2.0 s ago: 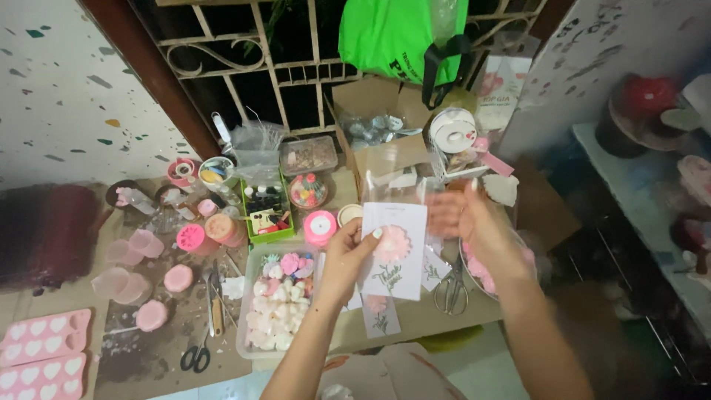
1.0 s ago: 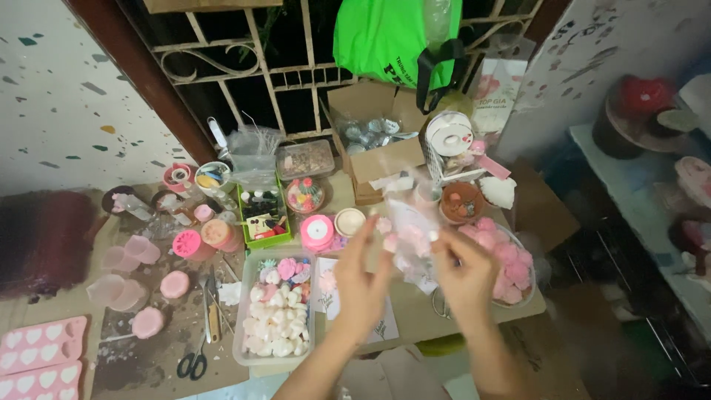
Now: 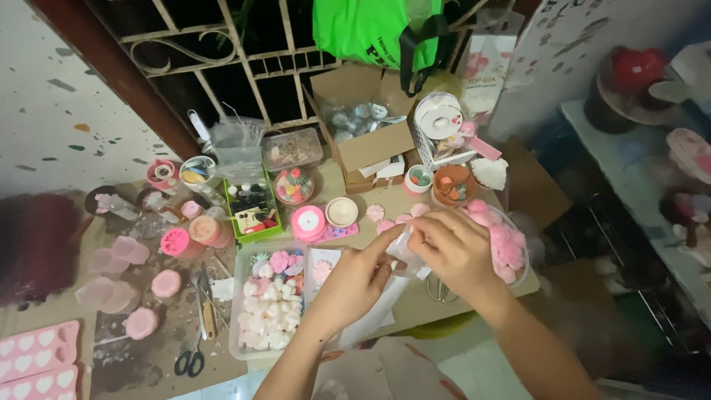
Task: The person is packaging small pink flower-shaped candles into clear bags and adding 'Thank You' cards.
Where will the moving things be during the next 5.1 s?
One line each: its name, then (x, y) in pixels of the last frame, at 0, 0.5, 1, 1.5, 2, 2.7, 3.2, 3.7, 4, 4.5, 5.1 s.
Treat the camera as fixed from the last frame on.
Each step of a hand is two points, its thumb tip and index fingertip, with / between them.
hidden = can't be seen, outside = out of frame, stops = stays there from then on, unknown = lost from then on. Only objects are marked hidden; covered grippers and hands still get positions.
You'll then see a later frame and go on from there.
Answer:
bagged thank-you card with pink flower candle: (378, 298) (394, 285) (420, 271) (429, 263) (517, 233) (523, 220) (512, 220) (506, 220) (506, 222) (507, 219) (496, 191)
left hand: (385, 268)/(401, 225) (379, 262)/(389, 229) (404, 246)/(407, 226) (404, 238)/(401, 222) (490, 209)/(482, 190) (489, 202)/(487, 190) (481, 188)/(483, 179) (480, 187)/(477, 177) (478, 187)/(475, 176) (481, 183)/(479, 179) (444, 195)/(464, 184)
right hand: (415, 230)/(415, 228) (682, 290)/(674, 293) (638, 325)/(632, 328) (639, 246)/(628, 247) (556, 203)/(549, 191) (542, 190)/(539, 181) (538, 183)/(535, 175) (535, 182)/(533, 176) (541, 185)/(536, 176) (541, 183)/(539, 176) (537, 173)/(530, 164)

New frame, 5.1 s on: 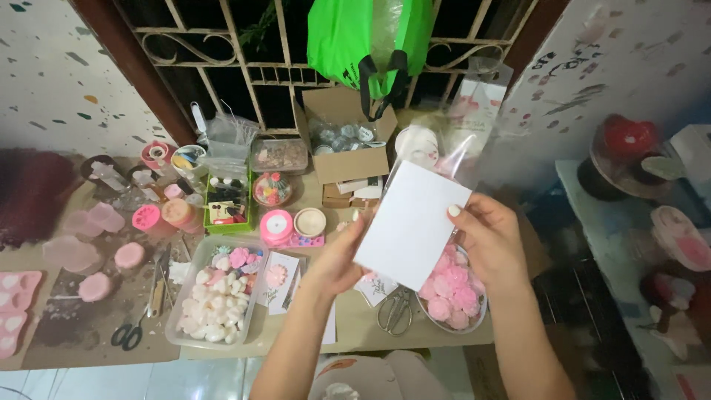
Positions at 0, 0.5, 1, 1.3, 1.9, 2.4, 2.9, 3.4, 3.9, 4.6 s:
bagged thank-you card with pink flower candle: (412, 223) (437, 219) (440, 233) (439, 241) (440, 253) (426, 265) (426, 274) (422, 281) (418, 288) (418, 271)
left hand: (359, 218)/(390, 211) (379, 239)/(384, 233) (375, 268)/(382, 261) (378, 273)/(379, 268) (373, 282)/(376, 276) (405, 237)/(404, 209) (410, 237)/(407, 222) (398, 240)/(397, 230) (385, 251)/(394, 241) (376, 239)/(387, 236)
right hand: (451, 213)/(447, 203) (472, 209)/(468, 200) (481, 222)/(475, 210) (482, 232)/(475, 217) (484, 244)/(480, 229) (462, 257)/(462, 257) (473, 249)/(469, 236) (473, 254)/(470, 240) (473, 260)/(465, 254) (479, 267)/(470, 260)

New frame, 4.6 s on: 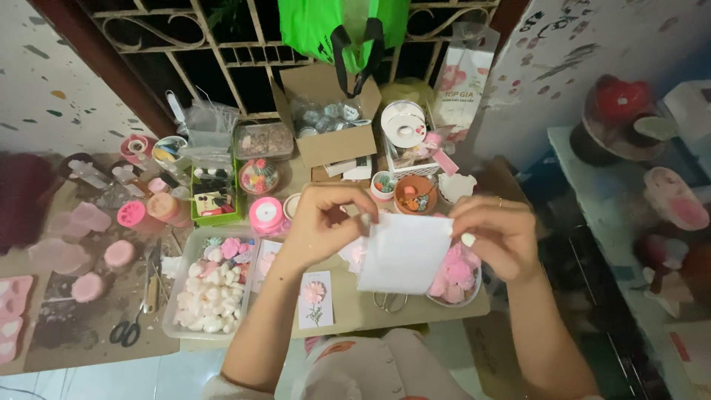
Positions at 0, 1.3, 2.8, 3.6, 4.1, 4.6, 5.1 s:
bagged thank-you card with pink flower candle: (404, 253) (406, 215) (385, 215) (354, 260) (329, 248) stops
left hand: (361, 224)/(372, 220) (388, 197)/(373, 169) (337, 210)/(360, 202) (296, 284)/(289, 270) (290, 257)/(295, 225) (206, 240)/(218, 247) (199, 269)/(207, 269)
right hand: (466, 245)/(456, 238) (413, 233)/(443, 173) (420, 178)/(424, 191) (358, 252)/(358, 244) (312, 217)/(302, 211) (392, 5)/outside (380, 5)/outside

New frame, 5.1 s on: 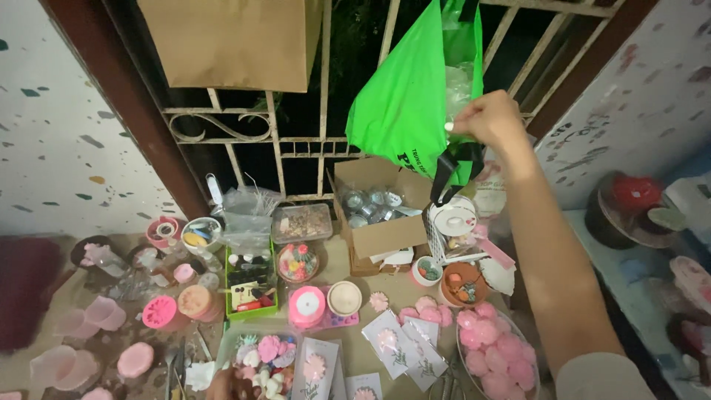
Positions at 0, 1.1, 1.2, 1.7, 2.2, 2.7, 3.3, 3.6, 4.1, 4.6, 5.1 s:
thank-you card with pink flower candle: (364, 390) (364, 390) (364, 390) (364, 390) (364, 390) outside outside (407, 356) (409, 349) (380, 357) (379, 376)
clear plastic bag: hidden (385, 371) (388, 376) (354, 353) (337, 397) (300, 394) (313, 394) (348, 396) outside outside (374, 392)
left hand: (232, 379)/(239, 377) (369, 380)/(365, 375) (367, 381)/(363, 378) (346, 378)/(345, 372) (333, 392)/(332, 358) outside outside/(294, 397) outside outside outside/(348, 388) (367, 378)/(367, 334)
right hand: (459, 125)/(464, 118) (405, 371)/(398, 329) (407, 379)/(400, 327) (388, 342)/(371, 342) (358, 396)/(352, 388) outside/(363, 372) outside/(386, 389) (424, 366)/(422, 343) (434, 348)/(421, 307) (405, 356)/(392, 323) (397, 370)/(385, 341)

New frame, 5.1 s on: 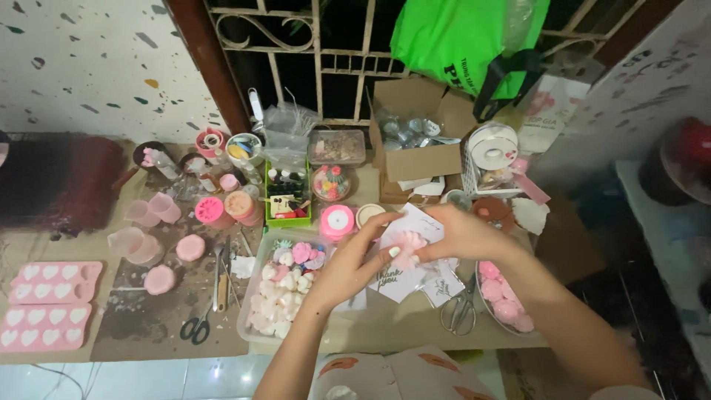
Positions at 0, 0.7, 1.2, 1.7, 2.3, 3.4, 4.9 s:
thank-you card with pink flower candle: (405, 252) (471, 244) (498, 232) (493, 230) (483, 257) (463, 248) (486, 251)
clear plastic bag: (398, 270) (470, 251) (499, 236) (495, 230) (485, 252) (464, 237) (487, 234)
left hand: (395, 253)/(398, 218) (460, 222)/(456, 220) (478, 213)/(473, 211) (475, 211)/(473, 208) (486, 217)/(483, 215) (452, 200)/(446, 176) (465, 214)/(466, 221)
right hand: (420, 258)/(411, 235) (503, 226)/(488, 220) (535, 217)/(538, 210) (532, 220)/(533, 213) (513, 237)/(504, 226) (499, 223)/(488, 217) (529, 222)/(521, 213)

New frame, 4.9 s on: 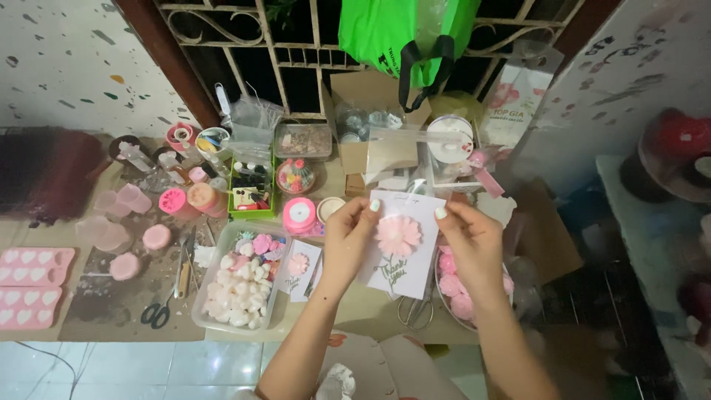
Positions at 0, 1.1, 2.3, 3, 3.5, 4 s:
thank-you card with pink flower candle: (400, 244) (388, 271) (402, 279) (426, 293) (427, 290) (407, 273)
clear plastic bag: (400, 228) (393, 258) (406, 269) (431, 281) (431, 282) (407, 265)
left hand: (376, 207)/(381, 215) (393, 233)/(412, 251) (395, 268)/(405, 234) (419, 274)/(439, 232) (423, 269)/(438, 229) (394, 243)/(392, 209)
right hand: (441, 216)/(437, 207) (416, 246)/(421, 179) (418, 221)/(422, 216) (450, 242)/(455, 228) (488, 223)/(498, 221) (586, 273)/(587, 271)

